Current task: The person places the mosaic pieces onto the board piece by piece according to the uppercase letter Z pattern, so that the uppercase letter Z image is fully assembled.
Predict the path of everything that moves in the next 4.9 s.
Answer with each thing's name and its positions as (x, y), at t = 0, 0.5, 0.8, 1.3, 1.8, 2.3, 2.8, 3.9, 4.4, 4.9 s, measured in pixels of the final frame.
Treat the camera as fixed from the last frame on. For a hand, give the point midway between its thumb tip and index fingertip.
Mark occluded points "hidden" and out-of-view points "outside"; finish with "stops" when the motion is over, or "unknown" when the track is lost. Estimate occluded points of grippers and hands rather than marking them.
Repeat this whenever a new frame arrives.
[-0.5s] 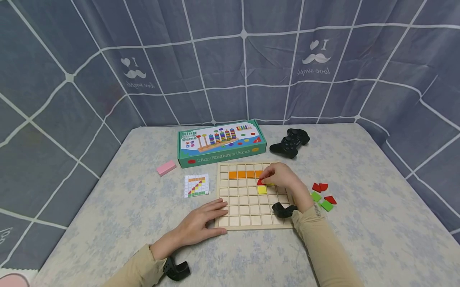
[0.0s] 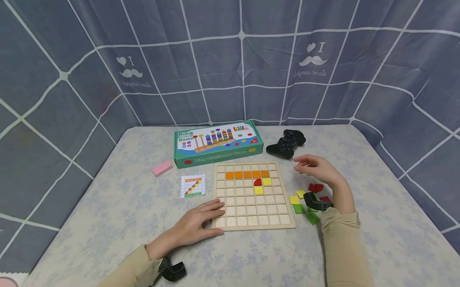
red quarter-circle tile: (319, 187) (319, 187) (319, 187) (319, 187) (318, 187) (320, 184) (307, 177) (249, 191) stops
right hand: (292, 164) (312, 175) (316, 180) (314, 184) (314, 185) (313, 185) (299, 171) (248, 188) (269, 174) (298, 174)

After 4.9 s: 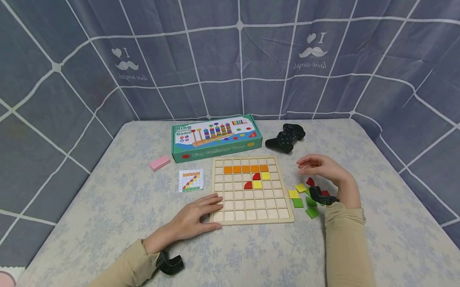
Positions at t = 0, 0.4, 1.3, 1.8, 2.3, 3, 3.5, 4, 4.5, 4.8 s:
red quarter-circle tile: (310, 182) (310, 182) (311, 182) (310, 180) (309, 179) (261, 174) (239, 196) stops
right hand: (297, 168) (306, 172) (309, 177) (307, 179) (304, 179) (256, 175) (236, 193) (249, 182) (285, 172) (295, 175)

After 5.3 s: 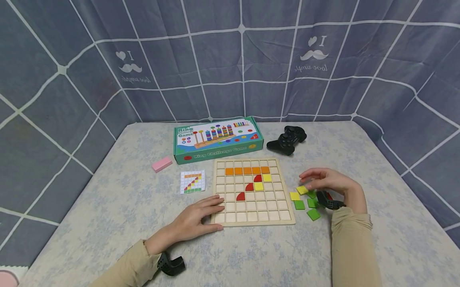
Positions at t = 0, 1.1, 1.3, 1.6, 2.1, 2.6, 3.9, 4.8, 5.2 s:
yellow square tile: (302, 190) (300, 188) (284, 185) (255, 192) (249, 196) stops
yellow square tile: (295, 196) (295, 196) (295, 196) (295, 196) (295, 196) (295, 196) (293, 196) (250, 204) (241, 206)
right hand: (302, 182) (298, 187) (283, 183) (255, 187) (249, 193) (272, 178) (290, 196) (250, 202) (239, 205)

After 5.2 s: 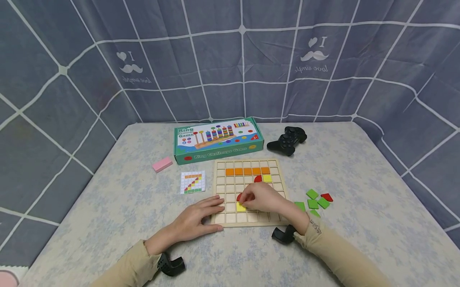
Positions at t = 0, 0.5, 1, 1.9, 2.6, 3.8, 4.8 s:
red quarter-circle tile: (327, 197) (327, 197) (327, 197) (327, 197) (327, 197) (241, 200) (231, 207)
right hand: (239, 206) (263, 199) (297, 189) (324, 192) (326, 197) (238, 201) (232, 201)

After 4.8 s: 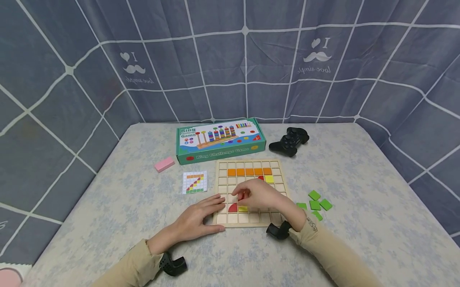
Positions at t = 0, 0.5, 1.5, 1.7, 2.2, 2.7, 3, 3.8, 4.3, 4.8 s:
green square tile: (314, 195) (314, 195) (314, 195) (314, 195) (314, 195) (298, 194) (267, 201) (232, 217) stops
right hand: (234, 201) (272, 186) (307, 189) (310, 191) (312, 194) (298, 193) (267, 199) (234, 216) (262, 207) (290, 201)

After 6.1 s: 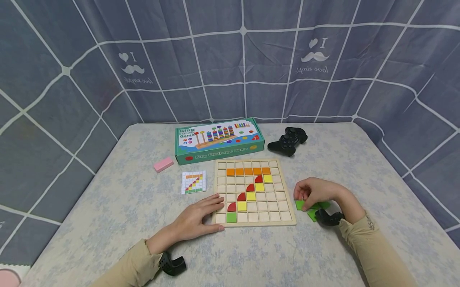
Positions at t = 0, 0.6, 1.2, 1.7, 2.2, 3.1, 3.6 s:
green square tile: (300, 205) (267, 198) (242, 217) stops
right hand: (298, 206) (268, 199) (239, 214) (244, 213) (280, 199) (316, 200) (317, 203)

